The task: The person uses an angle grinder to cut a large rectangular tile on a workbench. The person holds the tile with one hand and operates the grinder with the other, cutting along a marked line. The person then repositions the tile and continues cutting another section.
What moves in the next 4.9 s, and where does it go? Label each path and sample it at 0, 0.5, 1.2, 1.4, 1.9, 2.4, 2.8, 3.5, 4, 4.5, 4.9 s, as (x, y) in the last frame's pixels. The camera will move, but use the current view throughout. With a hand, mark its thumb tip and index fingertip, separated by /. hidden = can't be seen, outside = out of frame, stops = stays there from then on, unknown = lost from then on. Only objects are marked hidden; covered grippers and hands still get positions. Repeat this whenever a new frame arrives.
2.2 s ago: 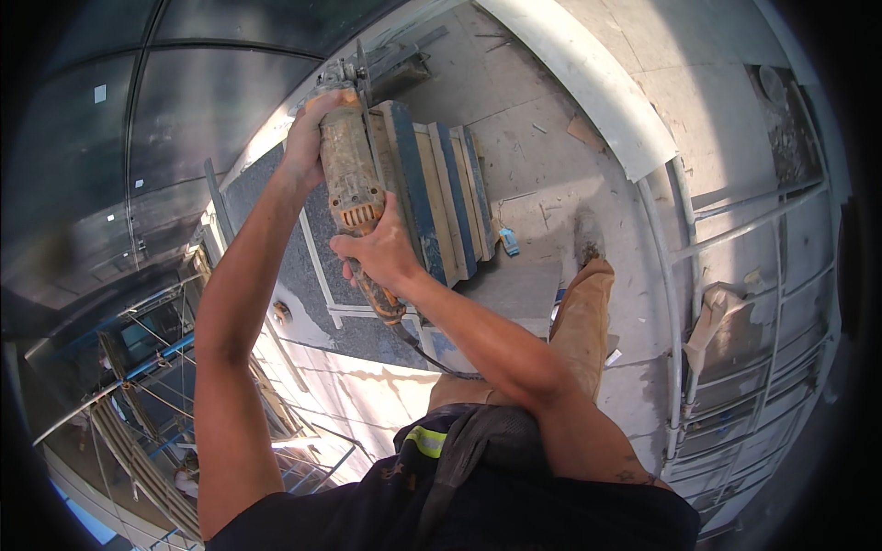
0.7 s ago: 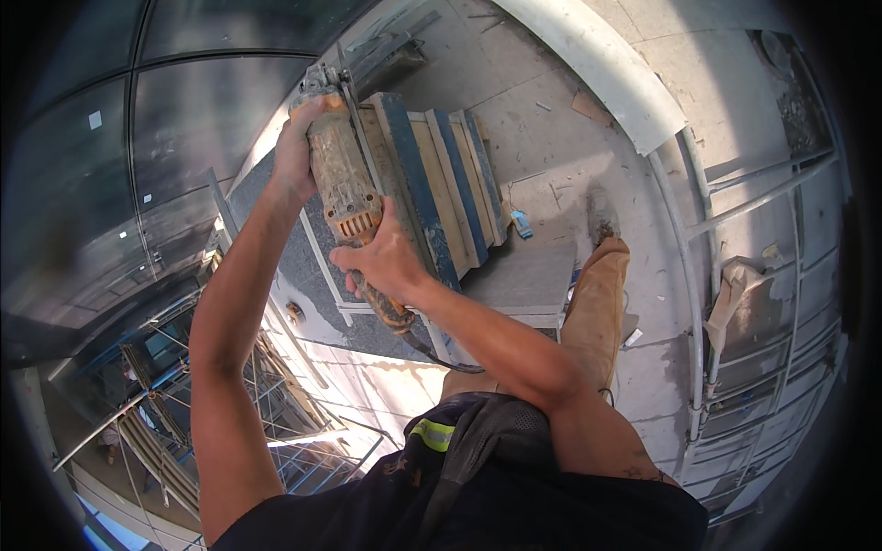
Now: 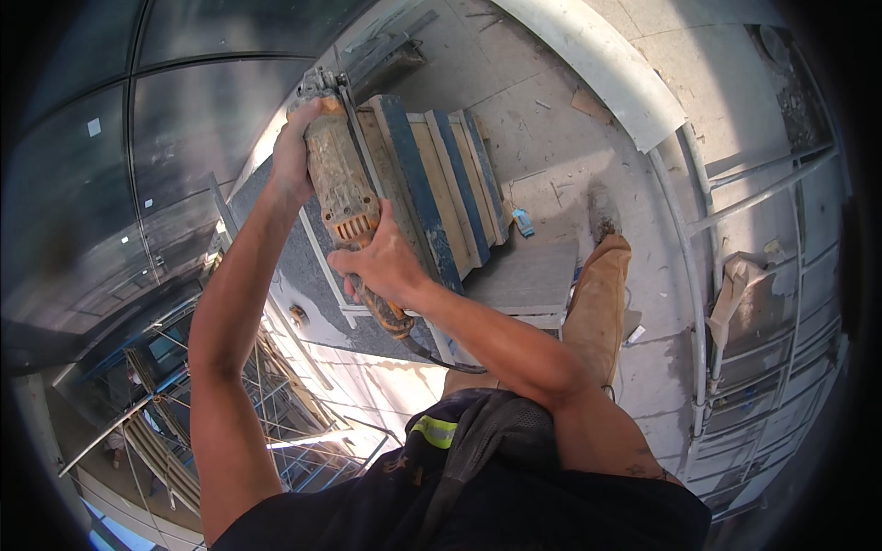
orange and gray corded angle grinder: (346, 198) (346, 192) (340, 174) (340, 174) (341, 183) (344, 194) (342, 186) (341, 184) (344, 195) (344, 186) (341, 186)
right hand: (332, 259)/(363, 210) (329, 254)/(360, 206) (327, 234)/(357, 193) (326, 234)/(357, 190) (325, 244)/(357, 199) (327, 255)/(359, 206) (323, 246)/(356, 200) (325, 245)/(355, 199) (328, 258)/(359, 212) (326, 245)/(358, 201) (326, 245)/(355, 200)

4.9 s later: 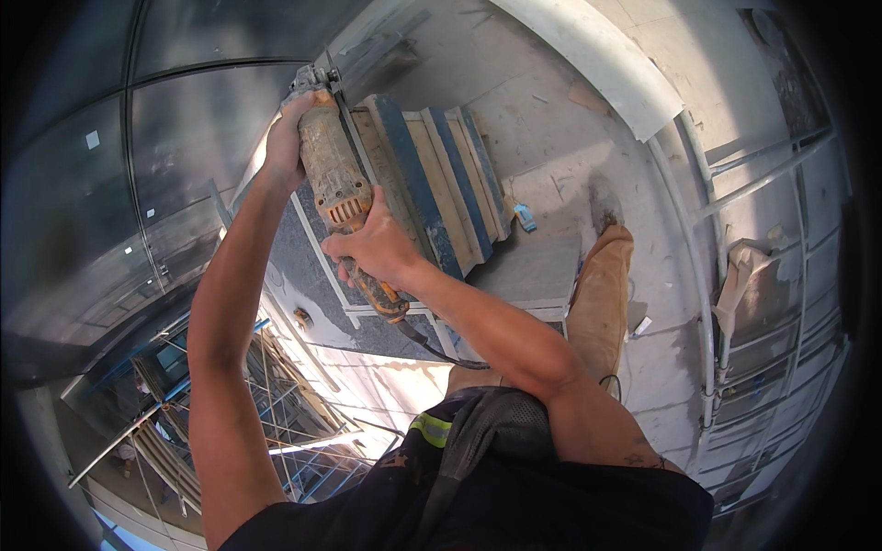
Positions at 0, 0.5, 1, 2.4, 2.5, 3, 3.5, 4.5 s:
orange and gray corded angle grinder: (339, 185) (335, 170) (332, 168) (333, 174) (334, 177) (339, 194) (341, 188) (344, 200)
left hand: (310, 92)/(330, 103) (305, 87)/(325, 100) (302, 83)/(325, 98) (306, 92)/(324, 106) (306, 93)/(324, 105) (308, 103)/(327, 114) (312, 97)/(328, 111) (314, 109)/(331, 120)
right hand: (326, 244)/(354, 198) (324, 234)/(353, 186) (323, 231)/(356, 181) (320, 240)/(352, 195) (322, 241)/(353, 198) (326, 260)/(356, 214) (329, 252)/(358, 206) (332, 267)/(361, 219)

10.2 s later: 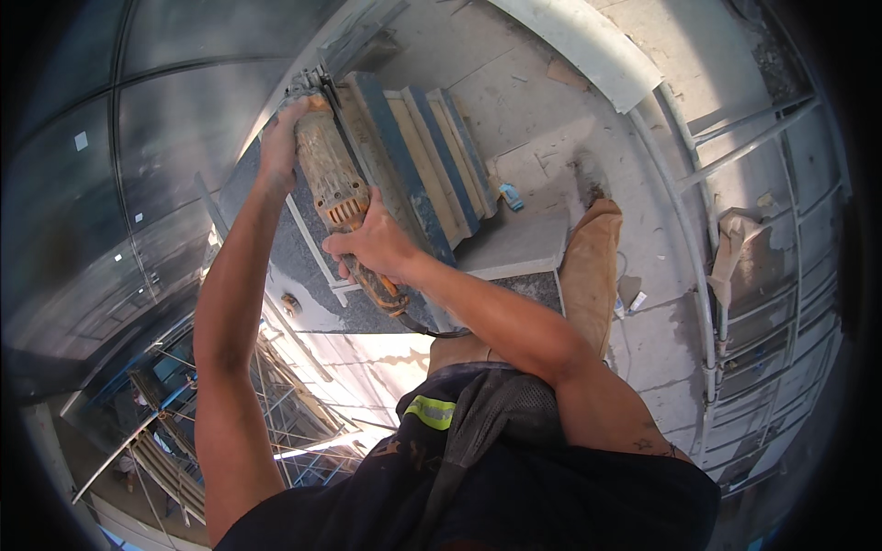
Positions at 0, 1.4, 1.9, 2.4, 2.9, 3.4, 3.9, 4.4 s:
orange and gray corded angle grinder: (338, 183) (361, 195) (317, 213) (335, 202) (276, 250) (342, 205) (335, 202) (340, 198)
left hand: (302, 100)/(313, 111) (321, 103)/(326, 110) (269, 105)/(297, 114) (308, 105)/(316, 114) (175, 197)/(214, 143) (307, 106)/(320, 115) (303, 109)/(311, 117) (308, 105)/(319, 114)
right hand: (326, 244)/(351, 202) (343, 257)/(373, 209) (321, 267)/(347, 214) (328, 259)/(356, 219) (324, 318)/(326, 242) (334, 260)/(363, 217) (326, 257)/(353, 217) (329, 251)/(355, 211)

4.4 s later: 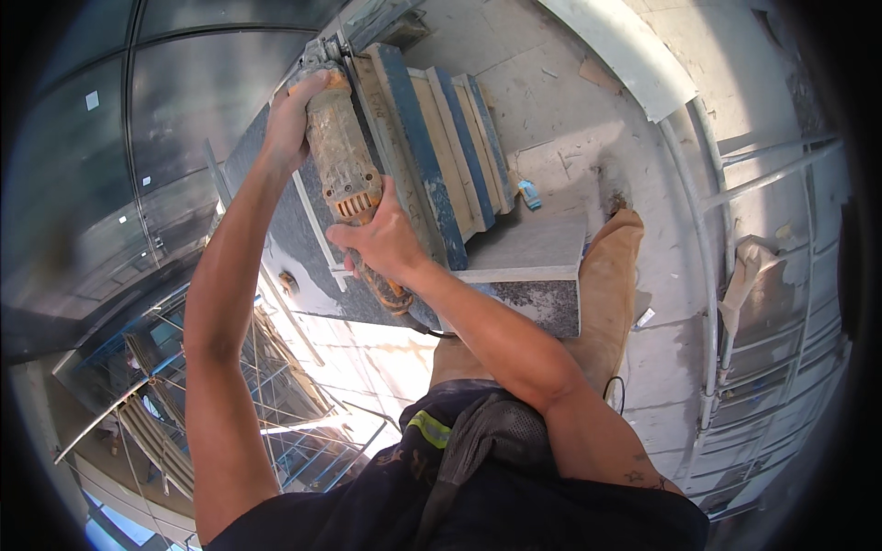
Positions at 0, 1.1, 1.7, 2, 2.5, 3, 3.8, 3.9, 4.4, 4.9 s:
orange and gray corded angle grinder: (349, 175) (351, 178) (349, 172) (350, 183) (349, 169) (351, 183) (354, 182) (354, 185) (358, 186) (367, 186)
left hand: (324, 72)/(335, 84) (325, 78)/(330, 89) (327, 74)/(331, 86) (326, 83)/(325, 94) (325, 75)/(329, 87) (324, 85)/(329, 96) (328, 86)/(322, 100) (329, 87)/(323, 101) (332, 86)/(338, 102) (346, 71)/(358, 88)
right hand: (330, 232)/(364, 191) (333, 235)/(365, 194) (330, 229)/(362, 191) (333, 243)/(364, 201) (331, 226)/(363, 187) (336, 244)/(366, 200) (337, 243)/(368, 200) (338, 247)/(368, 204) (339, 250)/(371, 207) (347, 255)/(381, 205)

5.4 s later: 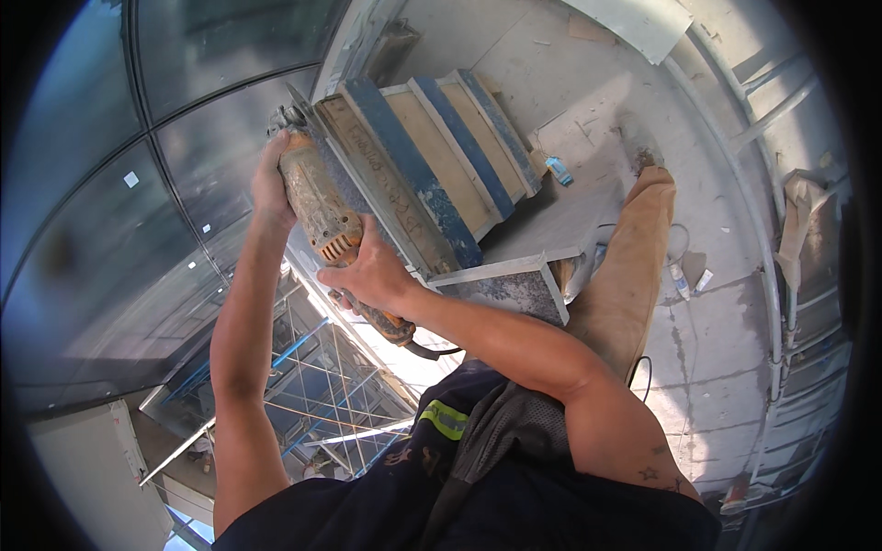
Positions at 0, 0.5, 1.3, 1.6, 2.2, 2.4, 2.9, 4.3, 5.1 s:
orange and gray corded angle grinder: (328, 220) (339, 223) (341, 208) (345, 207) (348, 207) (349, 213) (351, 207) (352, 219) (354, 223)
left hand: (282, 132)/(306, 140) (297, 137)/(315, 145) (301, 129)/(319, 134) (301, 128)/(320, 133) (305, 131)/(321, 134) (307, 134)/(323, 138) (308, 133)/(323, 137) (307, 139)/(323, 143) (308, 140)/(325, 146)
right hand: (324, 275)/(350, 228) (330, 276)/(358, 238) (330, 264)/(358, 220) (334, 265)/(364, 219) (336, 266)/(363, 222) (338, 273)/(366, 228) (338, 267)/(365, 225) (339, 280)/(367, 234) (341, 284)/(368, 238)

